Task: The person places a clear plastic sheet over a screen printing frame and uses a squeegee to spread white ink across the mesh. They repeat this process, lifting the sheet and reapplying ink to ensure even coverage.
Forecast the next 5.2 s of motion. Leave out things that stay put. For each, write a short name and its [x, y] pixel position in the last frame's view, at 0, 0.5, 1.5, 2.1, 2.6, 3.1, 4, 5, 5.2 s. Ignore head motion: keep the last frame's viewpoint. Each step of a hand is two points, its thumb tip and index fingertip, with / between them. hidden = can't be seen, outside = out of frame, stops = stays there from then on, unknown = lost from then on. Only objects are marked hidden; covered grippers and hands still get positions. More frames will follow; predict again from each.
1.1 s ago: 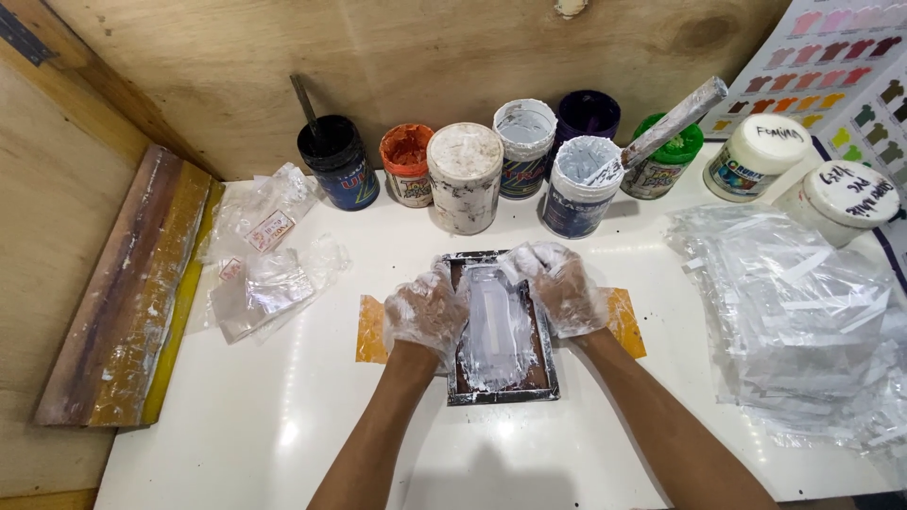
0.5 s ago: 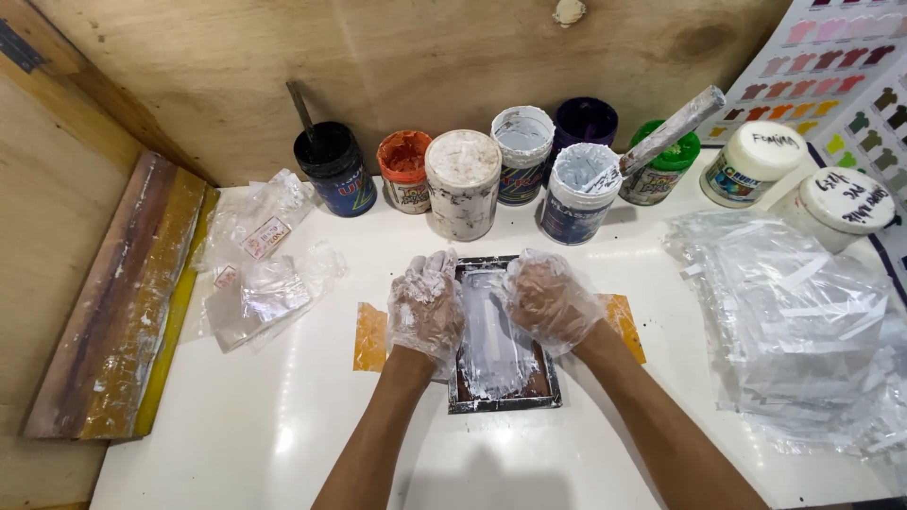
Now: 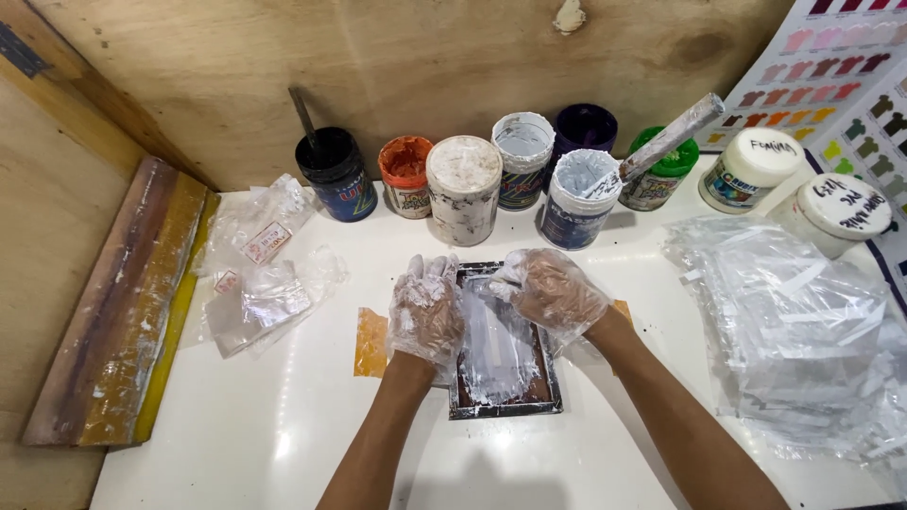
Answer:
small ink-covered squeegee: [497, 288] [482, 304] [506, 319] [490, 306] [500, 384] [499, 297] [504, 305] [494, 363] [508, 375]
right hand: [499, 293]/[504, 281] [491, 326]/[487, 335] [519, 316]/[499, 322] [496, 309]/[512, 324] [507, 377]/[504, 396] [504, 312]/[511, 317] [516, 308]/[517, 322] [497, 363]/[501, 370] [521, 368]/[524, 386]

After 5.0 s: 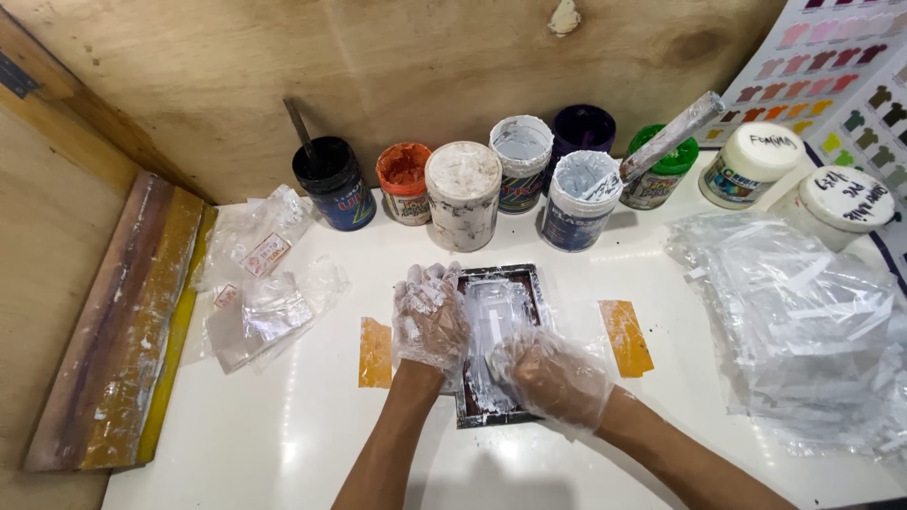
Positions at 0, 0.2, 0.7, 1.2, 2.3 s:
small black screen printing frame: [505, 344] [505, 342] [505, 338] [498, 339] [445, 317]
small ink-covered squeegee: [497, 367] [512, 379] [547, 275] [551, 273] [598, 256]
left hand: [457, 309]/[453, 266] [460, 307]/[453, 267] [435, 297]/[423, 272] [461, 307]/[434, 267] [394, 279]/[383, 265]
right hand: [501, 367]/[505, 374] [524, 372]/[528, 390] [555, 266]/[554, 268] [544, 286]/[554, 277] [608, 251]/[612, 246]

